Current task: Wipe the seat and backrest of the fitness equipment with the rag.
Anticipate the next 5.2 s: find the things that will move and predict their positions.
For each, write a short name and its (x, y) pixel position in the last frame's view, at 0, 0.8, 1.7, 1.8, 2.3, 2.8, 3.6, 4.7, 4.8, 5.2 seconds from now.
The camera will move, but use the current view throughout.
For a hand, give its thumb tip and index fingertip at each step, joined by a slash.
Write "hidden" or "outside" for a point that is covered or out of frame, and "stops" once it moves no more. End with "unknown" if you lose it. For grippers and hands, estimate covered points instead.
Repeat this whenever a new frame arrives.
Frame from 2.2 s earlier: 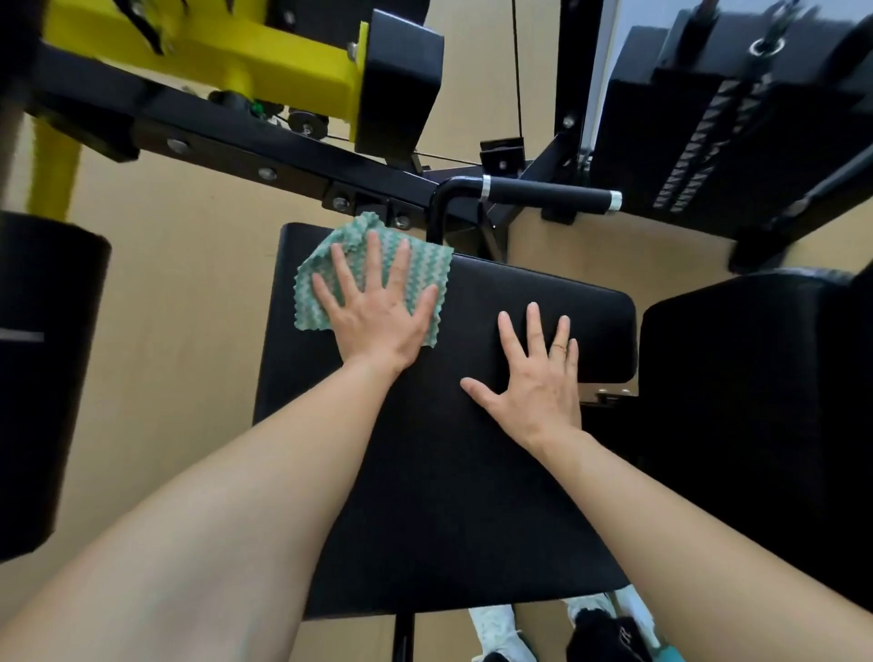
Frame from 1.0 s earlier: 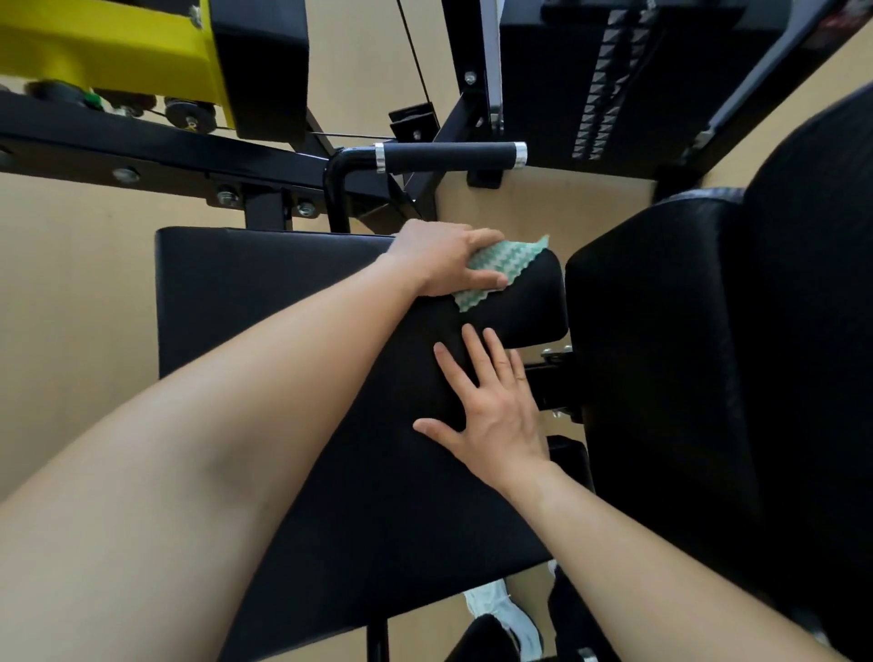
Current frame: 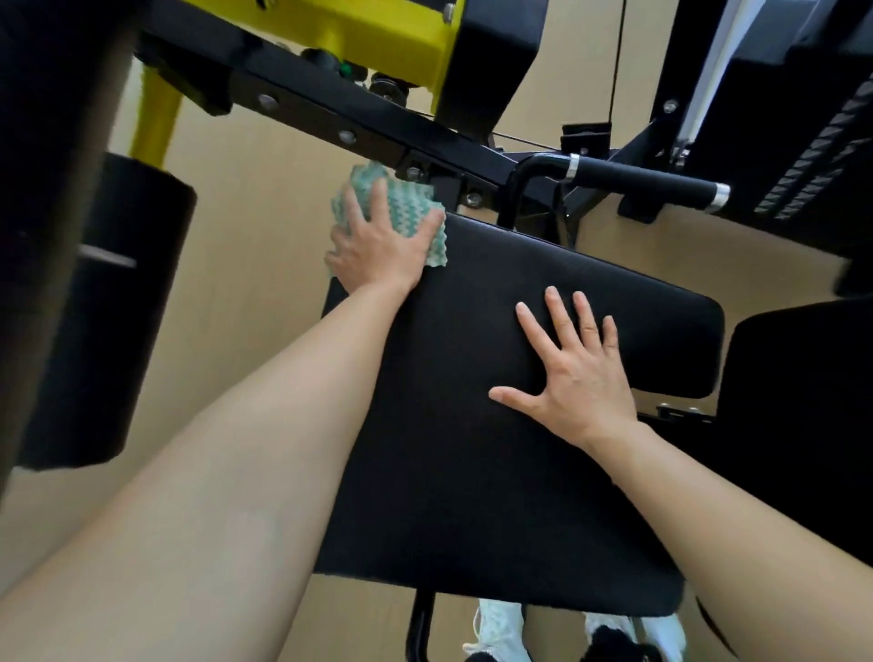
green and white striped rag: (393, 214) (342, 375) (326, 422) (325, 423) (345, 550) (408, 583) (573, 574) (576, 333) (578, 330) (564, 425)
left hand: (436, 212)/(377, 183) (386, 395)/(301, 370) (371, 429)/(287, 407) (371, 441)/(288, 412) (405, 528)/(298, 575) (387, 596)/(390, 605) (527, 597)/(543, 569) (538, 374)/(530, 303) (537, 368)/(536, 297) (520, 461)/(524, 418)
right hand: (491, 384)/(525, 298) (489, 395)/(524, 316) (469, 469)/(494, 390) (470, 468)/(494, 391) (472, 473)/(502, 406) (431, 631)/(438, 657) (606, 606)/(605, 626) (548, 355)/(553, 299) (550, 350)/(555, 294) (539, 470)/(539, 415)

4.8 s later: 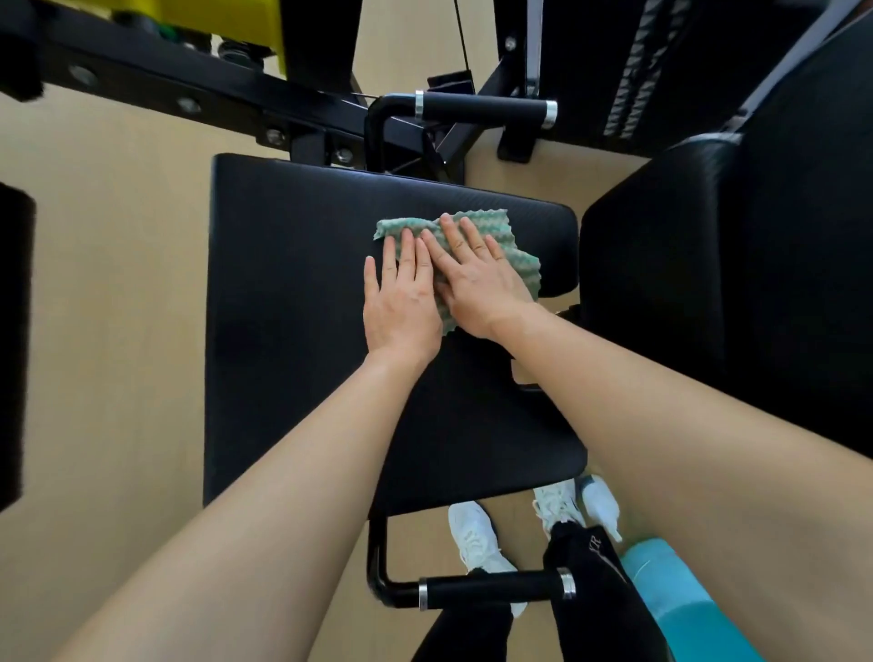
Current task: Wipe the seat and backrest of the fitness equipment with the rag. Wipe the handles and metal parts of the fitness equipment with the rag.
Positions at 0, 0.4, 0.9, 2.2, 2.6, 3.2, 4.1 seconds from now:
green and white striped rag: (457, 252) (462, 340) (479, 448) (420, 424) (436, 334) (459, 286) (479, 117)
left hand: (431, 296)/(412, 230) (431, 381)/(426, 342) (427, 488)/(440, 470) (377, 452)/(385, 427) (425, 373)/(411, 329) (420, 235)/(418, 230) (472, 120)/(464, 95)
right hand: (436, 276)/(430, 224) (450, 386)/(440, 337) (477, 493)/(453, 452) (439, 481)/(436, 434) (439, 372)/(454, 325) (499, 221)/(498, 227) (497, 128)/(486, 103)

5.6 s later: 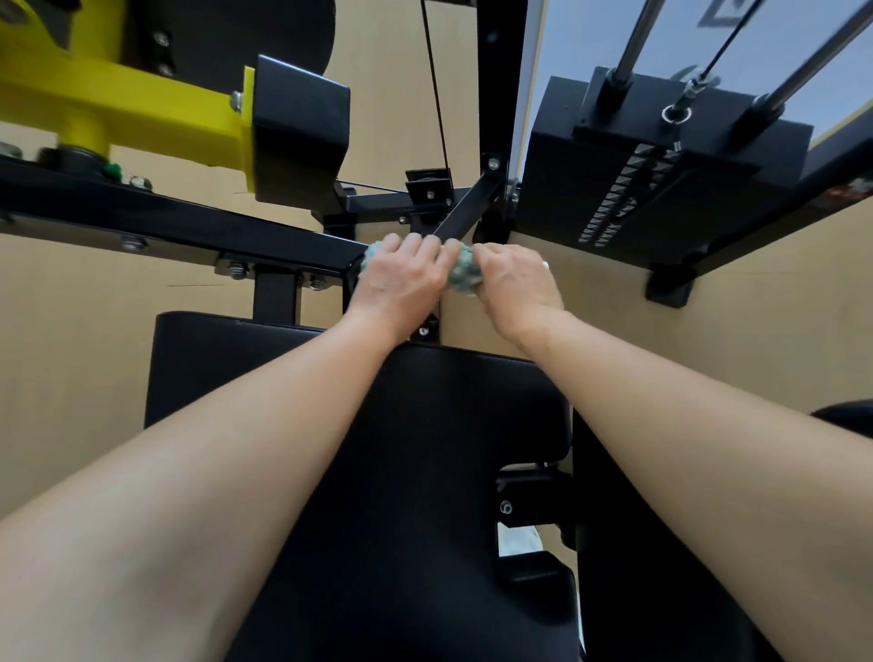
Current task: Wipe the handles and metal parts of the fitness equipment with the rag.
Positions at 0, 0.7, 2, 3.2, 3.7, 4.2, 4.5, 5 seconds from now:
green and white striped rag: (457, 268) (482, 260) hidden hidden hidden hidden hidden hidden
left hand: (431, 266)/(440, 245) (489, 287)/(515, 243) unknown
right hand: (483, 280)/(479, 260) (562, 289)/(550, 287) unknown

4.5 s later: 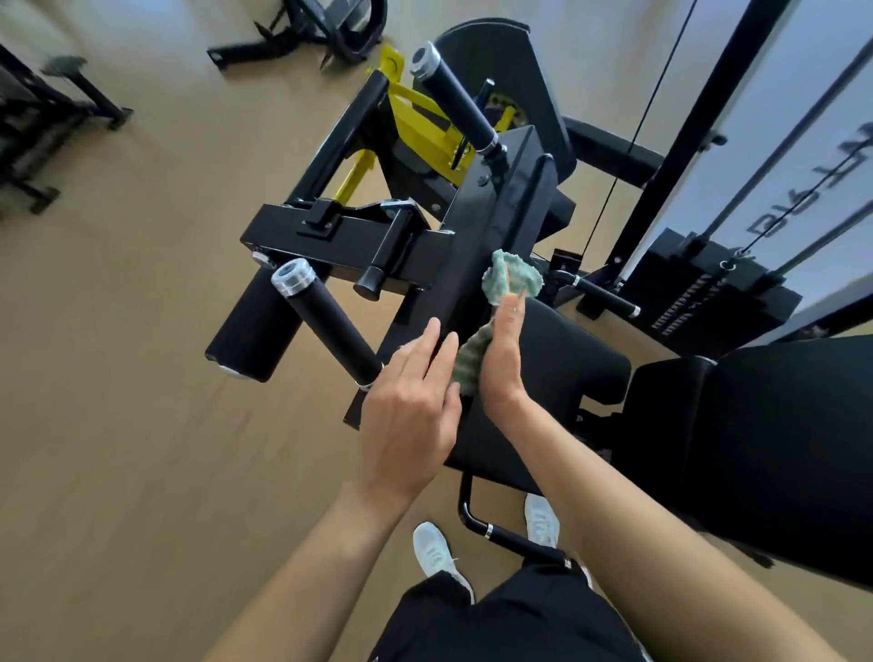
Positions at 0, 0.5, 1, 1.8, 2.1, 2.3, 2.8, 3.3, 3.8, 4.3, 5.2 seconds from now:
green and white striped rag: (496, 308) (528, 228) (535, 215) (536, 188) (511, 274) (518, 262) (528, 200) (488, 324) (486, 324) (435, 442) (412, 464)
left hand: (446, 383)/(446, 336) (441, 363)/(448, 328) (464, 329)/(458, 278) (474, 299)/(462, 246) (472, 298)/(461, 246) (472, 299)/(464, 246) (474, 296)/(465, 245) (472, 288)/(465, 248) (463, 302)/(474, 272) (364, 455)/(362, 421) (393, 464)/(389, 435)
right hand: (504, 289)/(503, 289) (510, 222)/(523, 199) (528, 201)/(541, 182) (543, 161)/(560, 154) (509, 260)/(519, 251) (536, 233)/(529, 217) (540, 163)/(566, 152) (484, 296)/(531, 279) (491, 268)/(489, 281) (455, 396)/(431, 400) (434, 452)/(412, 449)

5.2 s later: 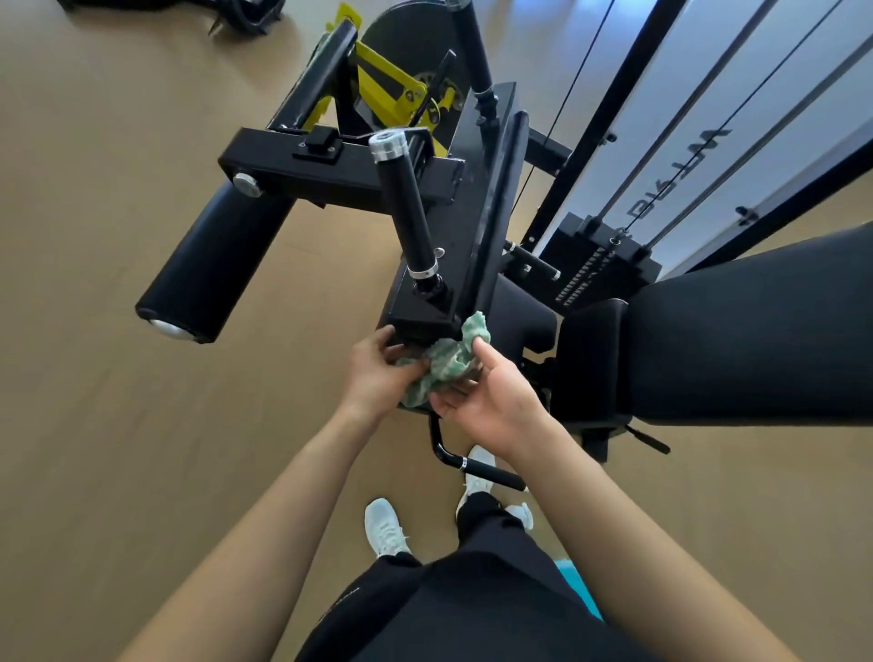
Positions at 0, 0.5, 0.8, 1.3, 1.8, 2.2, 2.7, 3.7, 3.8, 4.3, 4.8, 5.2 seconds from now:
green and white striped rag: (445, 362) (411, 353) (446, 360) (494, 350) (503, 266) (512, 218) (515, 191) (516, 186) (522, 164) (514, 191) (516, 181) (506, 204)
left hand: (424, 367)/(419, 339) (402, 351)/(395, 342) (440, 363)/(411, 350) (470, 367)/(493, 354) (515, 322)/(512, 287) (512, 301)/(499, 267) (501, 192)/(492, 151) (506, 154)/(485, 111) stops
right hand: (469, 344)/(441, 351) (414, 358)/(416, 351) (466, 364)/(469, 357) (491, 357)/(494, 332) (498, 259)/(501, 254) (507, 209)/(503, 213) (508, 188)/(514, 198) (535, 166)/(499, 171) (539, 147)/(506, 150) (515, 176)/(521, 158) (513, 174)/(521, 157) (517, 160)/(523, 149)

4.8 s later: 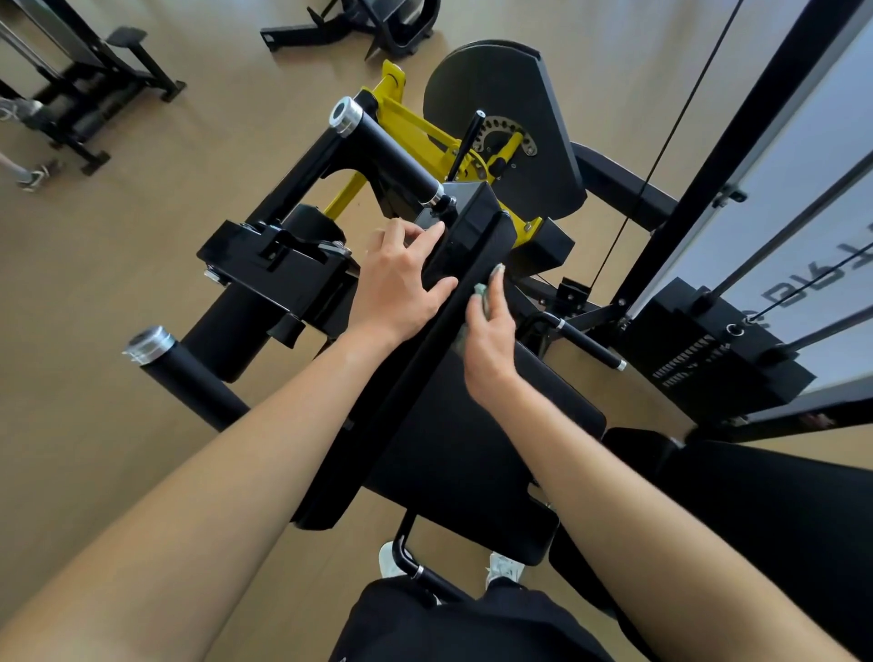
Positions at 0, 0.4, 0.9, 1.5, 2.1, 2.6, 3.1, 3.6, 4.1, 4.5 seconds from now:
green and white striped rag: (479, 300) (471, 321) (454, 349) (429, 392) (367, 523) (450, 426) (254, 419) (179, 379) (184, 369) (229, 406)
left hand: (451, 276)/(432, 223) (451, 277)/(431, 223) (451, 276)/(432, 221) (447, 273)/(433, 223) (444, 275)/(431, 226) (424, 311)/(428, 285) (245, 488)/(214, 452) (244, 489)/(250, 453) (236, 456)/(225, 430) (159, 421)/(194, 389)
right hand: (468, 295)/(497, 267) (485, 274)/(512, 253) (469, 294)/(479, 283) (447, 321)/(471, 307) (364, 459)/(343, 485) (474, 411)/(446, 381) (255, 451)/(247, 380) (161, 383)/(175, 335) (180, 384)/(173, 346) (217, 417)/(208, 402)

